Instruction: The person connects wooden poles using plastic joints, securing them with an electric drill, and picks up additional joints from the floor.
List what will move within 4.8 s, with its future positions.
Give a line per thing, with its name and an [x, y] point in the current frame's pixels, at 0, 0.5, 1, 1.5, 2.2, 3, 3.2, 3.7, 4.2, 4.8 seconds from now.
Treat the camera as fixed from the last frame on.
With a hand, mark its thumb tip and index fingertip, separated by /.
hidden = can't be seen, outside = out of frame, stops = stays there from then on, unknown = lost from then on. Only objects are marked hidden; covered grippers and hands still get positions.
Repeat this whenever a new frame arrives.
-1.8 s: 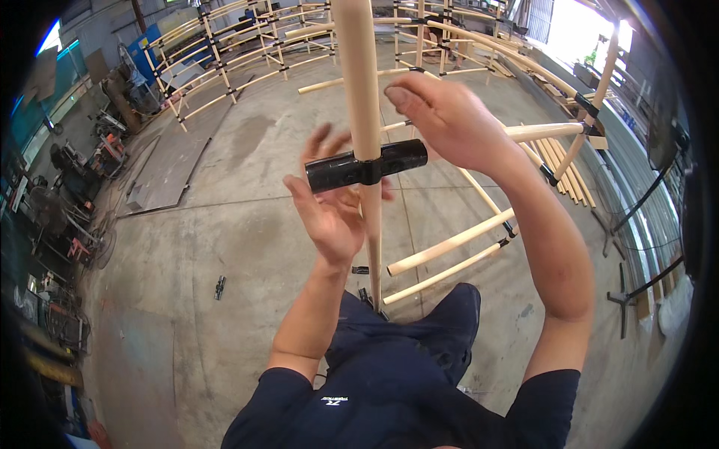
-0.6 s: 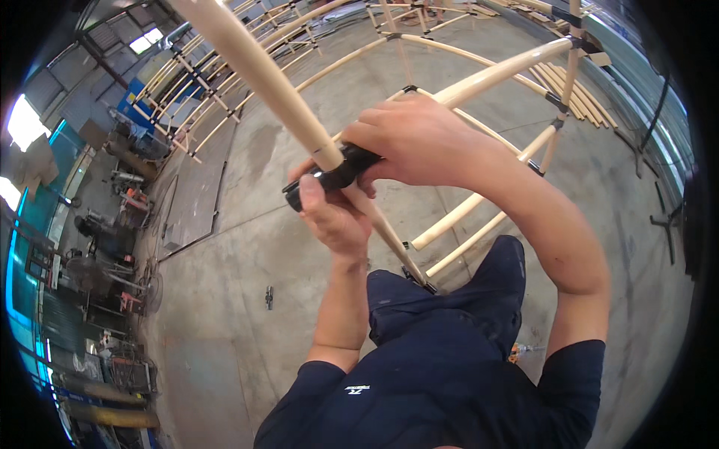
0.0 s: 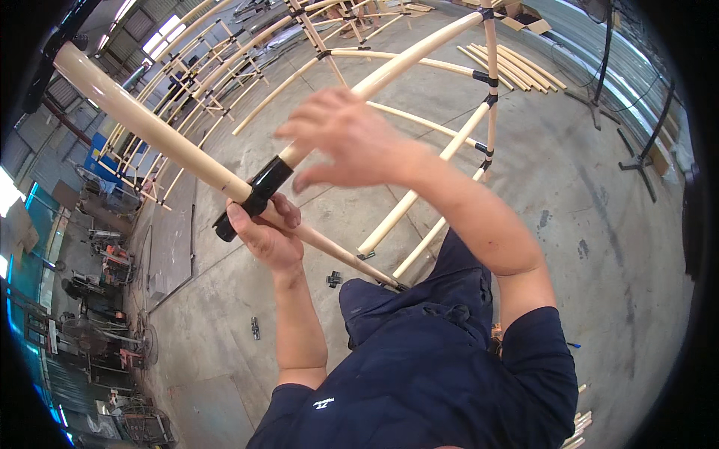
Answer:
orange cordless drill: [497, 337] hidden hidden hidden hidden [497, 359] [507, 346] [547, 234] [547, 244] [573, 188]
black plastic joint: [254, 199] [272, 199] [268, 205] [272, 198] [264, 205] [214, 215] [245, 200] [265, 199] [268, 197] [275, 198]
long wooden pole: [261, 208] [263, 190] [249, 189] [260, 187] [253, 199] [281, 254] [226, 195] [256, 192] [261, 184] [269, 186]
wooden crossbar pole: [393, 67] [387, 87] [387, 87] [387, 87] [392, 77] [376, 85] stops
left hand: [229, 208]/[254, 186] [245, 214]/[273, 197] [249, 218]/[270, 197] [269, 215]/[281, 188] [258, 223]/[280, 202] [207, 243]/[233, 242] [219, 227]/[265, 216] [258, 217]/[270, 180] [271, 204]/[286, 186] [279, 206]/[293, 186]
right hand: [309, 170]/[290, 130] outside unknown

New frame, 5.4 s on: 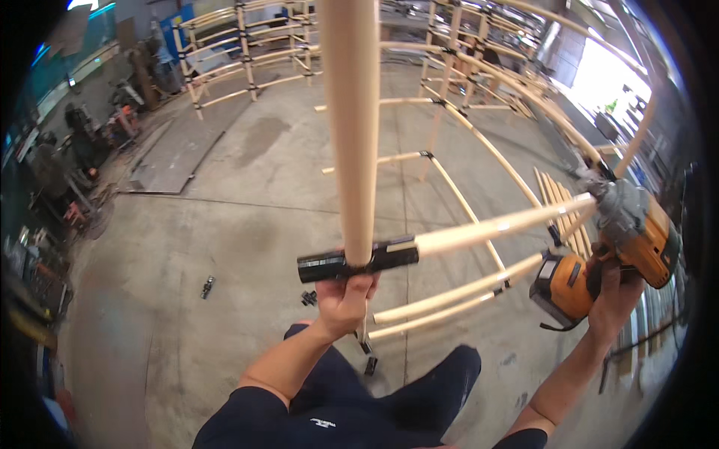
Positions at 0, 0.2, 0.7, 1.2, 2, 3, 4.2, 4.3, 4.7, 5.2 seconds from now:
orange cordless drill: [612, 253] [602, 182] hidden [427, 19] [395, 135] [392, 152] [379, 156] [373, 153] [372, 152] [369, 164]
black plastic joint: [357, 260] [358, 272] [357, 292] [355, 313] [363, 295] [378, 318] [364, 305] stops
long wooden pole: [358, 245] [358, 235] [455, 213] [364, 318] [364, 285] [384, 315] [369, 297] [368, 287] [363, 294] [364, 294]
left hand: [370, 275]/[370, 245] [360, 288]/[369, 259] [370, 309]/[373, 302] [363, 312]/[361, 305] [354, 307]/[359, 300] [401, 321]/[377, 316] [373, 306]/[359, 309] [361, 296]/[358, 304] [367, 302]/[355, 303] [365, 306]/[360, 301]
right hand: [616, 259]/[613, 247] [606, 183]/[601, 181] unknown

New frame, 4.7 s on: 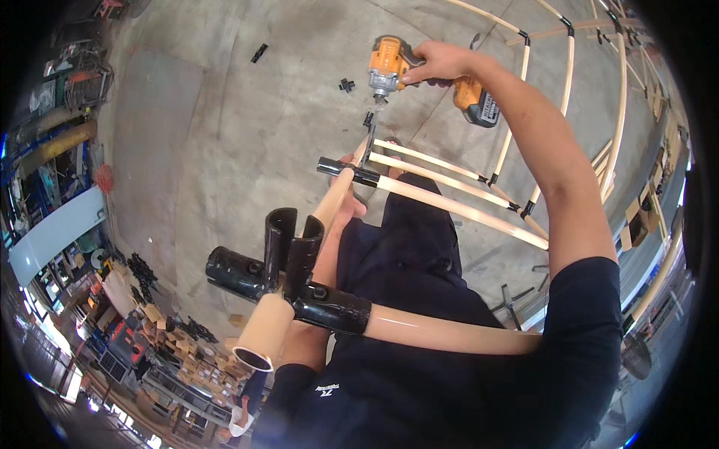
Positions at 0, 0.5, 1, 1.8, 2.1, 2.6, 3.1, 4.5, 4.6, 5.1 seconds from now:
orange cordless drill: [418, 70] [414, 73] [675, 133] [436, 332] [406, 255] hidden hidden hidden hidden hidden
black plastic joint: [348, 172] [349, 175] [339, 170] [350, 145] [348, 161] [357, 160] stops
long wooden pole: [340, 187] [340, 189] [326, 187] [341, 139] [344, 165] [352, 168] [346, 156] [397, 133] [401, 131] [402, 117]
left hand: [350, 175]/[350, 160] [349, 175]/[352, 163] [343, 178]/[341, 163] [348, 148]/[349, 137] [347, 164]/[358, 148] [358, 152]/[367, 142] [365, 261]/[368, 257] [369, 166]/[378, 159] [369, 166]/[379, 157] [366, 146]/[374, 136]
right hand: [404, 85]/[420, 79] [409, 90]/[421, 67] [614, 103]/[638, 79] [443, 314]/[447, 313] [401, 250]/[410, 248] [375, 236]/[380, 234] [436, 221]/[442, 221] [388, 183]/[400, 176] stops

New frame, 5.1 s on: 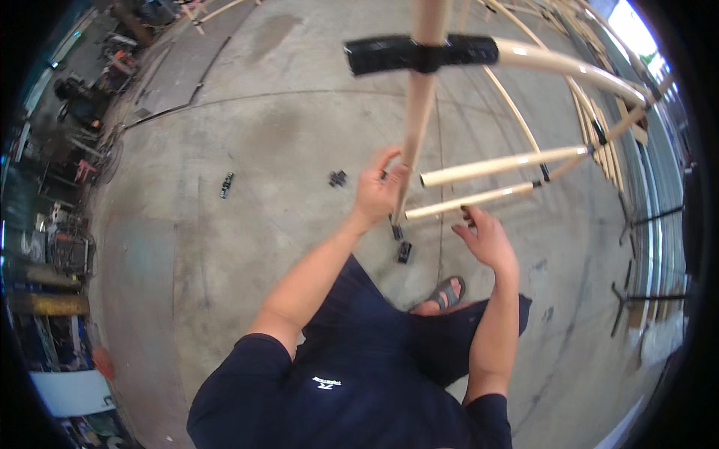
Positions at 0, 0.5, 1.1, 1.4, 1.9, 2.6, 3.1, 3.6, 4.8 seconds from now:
long wooden pole: [422, 84] [388, 96] [320, 186] stops
left hand: [402, 164]/[403, 151] [411, 193]/[406, 171] [363, 215]/[355, 212] [405, 254]/[388, 249] [401, 235]/[386, 215] [375, 212]/[374, 217] [374, 212]/[374, 217] [376, 228]/[375, 218] [395, 220]/[391, 212]
right hand: [458, 229]/[467, 210] [462, 191]/[458, 186] [482, 218]/[491, 206] [480, 238]/[493, 221] [453, 234]/[463, 221] [401, 234]/[397, 234] [400, 236]/[399, 237] [399, 239]/[399, 236] [395, 233]/[393, 228]

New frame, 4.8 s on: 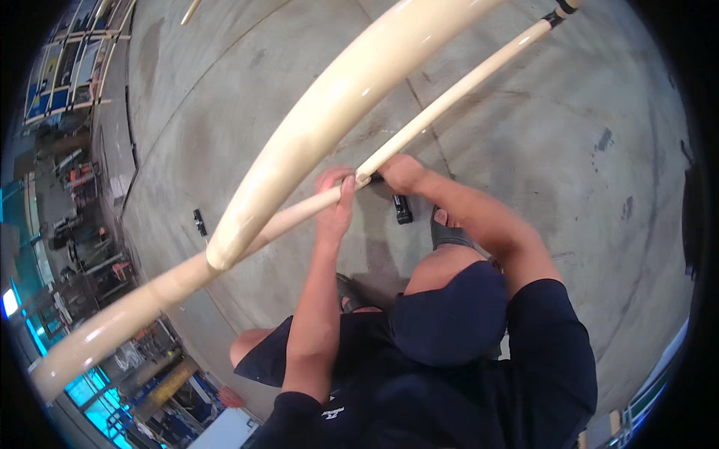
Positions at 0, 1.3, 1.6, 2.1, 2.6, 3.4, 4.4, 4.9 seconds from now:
long wooden pole: [185, 281] [183, 252] [196, 248] [207, 275] [202, 290] [202, 307] [195, 292] [196, 299]
black plastic joint: [372, 180] [359, 191] [376, 189] [361, 205] [347, 201] [366, 193] [358, 191] [352, 200]
left hand: [357, 182]/[349, 169] [369, 182]/[368, 176] [374, 189]/[374, 178] [356, 171]/[375, 181] [349, 174]/[362, 187] [355, 191]/[365, 186] [204, 295]/[223, 224] [224, 322]/[229, 249]
right hand: [385, 175]/[380, 168] [376, 177]/[376, 168] [375, 160]/[375, 149] [368, 166]/[369, 158] [376, 167]/[367, 166] [377, 153]/[374, 166] [371, 179]/[361, 184] [367, 190]/[350, 191]

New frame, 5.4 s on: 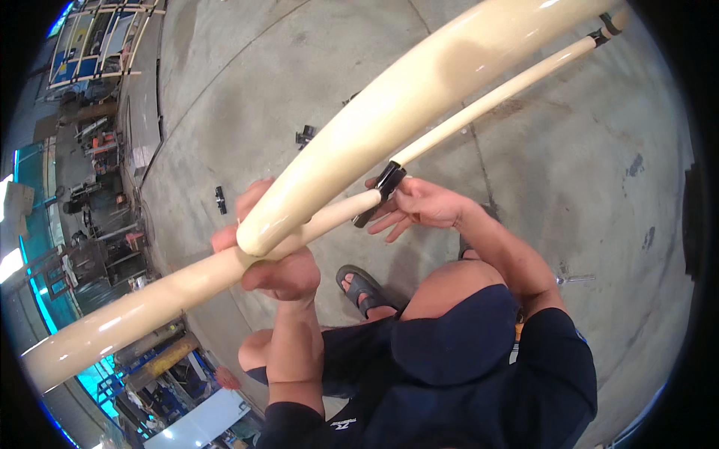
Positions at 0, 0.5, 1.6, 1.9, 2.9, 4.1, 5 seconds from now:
long wooden pole: [213, 275] [208, 280] [198, 280] [203, 266] [206, 243] [150, 285] [107, 144]
black plastic joint: [381, 193] [375, 197] [371, 198] [369, 196] [362, 200] [351, 193] [314, 210]
left hand: [242, 293]/[246, 213] [247, 299]/[240, 213] [264, 272]/[253, 208] [292, 226]/[297, 185] [340, 196]/[353, 200] unknown
right hand: [390, 187]/[366, 187] [384, 196]/[364, 189] [382, 192]/[351, 182] [375, 173]/[367, 177] [368, 174]/[374, 178] [346, 192]/[315, 193] [321, 182]/[326, 179]

